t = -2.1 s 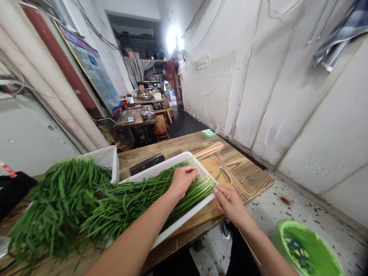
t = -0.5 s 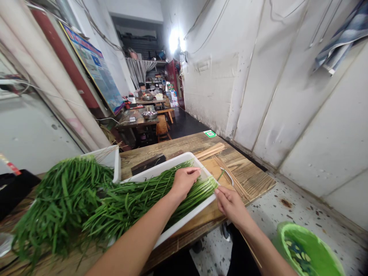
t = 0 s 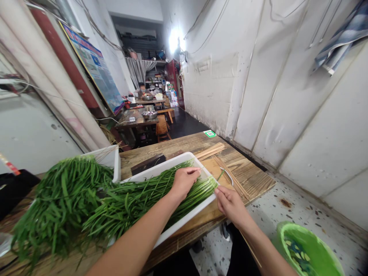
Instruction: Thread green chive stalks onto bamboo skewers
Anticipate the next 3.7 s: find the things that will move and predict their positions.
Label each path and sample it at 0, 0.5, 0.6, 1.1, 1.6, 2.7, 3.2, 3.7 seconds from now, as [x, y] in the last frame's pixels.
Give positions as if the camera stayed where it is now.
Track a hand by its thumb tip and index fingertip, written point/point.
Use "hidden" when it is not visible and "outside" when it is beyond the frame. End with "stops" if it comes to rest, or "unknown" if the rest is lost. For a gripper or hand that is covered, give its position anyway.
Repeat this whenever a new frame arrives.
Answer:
left hand: [201, 171]/[202, 169] [200, 172]/[202, 169] [200, 172]/[202, 169] [201, 179]/[207, 178] [192, 178]/[190, 180] [200, 172]/[201, 172] stops

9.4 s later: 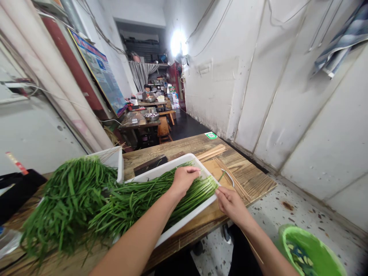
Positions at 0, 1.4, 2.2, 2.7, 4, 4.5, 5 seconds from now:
left hand: [202, 173]/[202, 170] [187, 183]/[190, 183] [201, 172]/[202, 175] [201, 172]/[203, 174] [201, 172]/[203, 172] [202, 173]/[202, 172] [190, 169]/[194, 170]

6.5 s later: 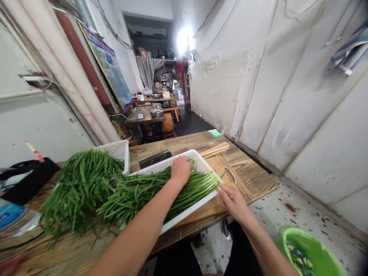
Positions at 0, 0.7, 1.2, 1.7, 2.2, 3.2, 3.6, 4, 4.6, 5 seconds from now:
bamboo skewer threaded with green chives: [206, 185] [206, 185] [205, 185] [205, 184] [206, 184] [206, 184] [206, 184] [205, 179] [184, 139] [186, 157]
left hand: [192, 167]/[191, 169] [194, 170]/[192, 172] [198, 167]/[200, 167] [203, 170]/[205, 168] [203, 170]/[205, 168] [196, 169]/[206, 169] [186, 166]/[193, 166] [191, 174]/[197, 178] [177, 142]/[178, 115] [189, 144]/[195, 145]
right hand: [217, 187]/[220, 198] [217, 186]/[221, 199] [216, 186]/[221, 197] [216, 185]/[221, 197] [216, 186]/[220, 197] [216, 185]/[221, 197] [216, 186]/[221, 197] [218, 181]/[222, 193] [207, 143]/[203, 156] [200, 159]/[200, 172]

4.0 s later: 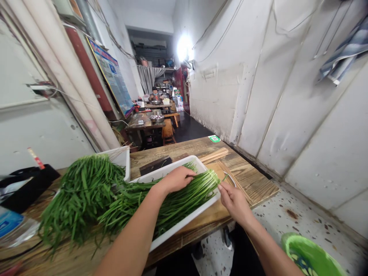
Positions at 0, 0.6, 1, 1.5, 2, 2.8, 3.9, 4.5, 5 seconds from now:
bamboo skewer threaded with green chives: [205, 184] [187, 146] [188, 163] [190, 173] [204, 137] [210, 194] [204, 186] [198, 184] [197, 183]
left hand: [192, 180]/[198, 183] [180, 149]/[181, 123] [191, 151]/[195, 151] [191, 163]/[177, 175] [194, 185]/[199, 171] [172, 191]/[175, 188] [196, 171]/[195, 171] [194, 167]/[193, 166] [194, 166]/[192, 165]
right hand: [219, 186]/[223, 198] [208, 150]/[205, 162] [201, 164]/[201, 177] [209, 178]/[204, 185] [224, 139]/[216, 147] [222, 196]/[221, 204] [210, 181]/[209, 184] [203, 178]/[204, 183] [203, 178]/[201, 182]

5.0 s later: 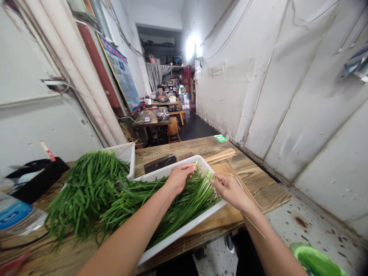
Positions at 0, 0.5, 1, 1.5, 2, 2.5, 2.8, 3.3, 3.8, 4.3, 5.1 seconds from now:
bamboo skewer threaded with green chives: [202, 186] [203, 186] [203, 186] [205, 188] [210, 194] stops
single green chive stalk: [189, 172] [190, 172] [190, 172] [199, 178] hidden hidden hidden hidden hidden hidden hidden
left hand: [199, 167]/[197, 166] [198, 169]/[197, 165] [198, 168]/[196, 165] [204, 176]/[208, 173] [199, 172]/[198, 175] [200, 163]/[202, 165] [203, 172]/[203, 168] [204, 171]/[203, 168] [204, 171]/[203, 167] [204, 173]/[205, 170] [195, 164]/[195, 167]
right hand: [209, 181]/[206, 185] [208, 182]/[208, 185] [209, 181]/[209, 185] [213, 183]/[211, 185] [221, 193]/[216, 193] unknown

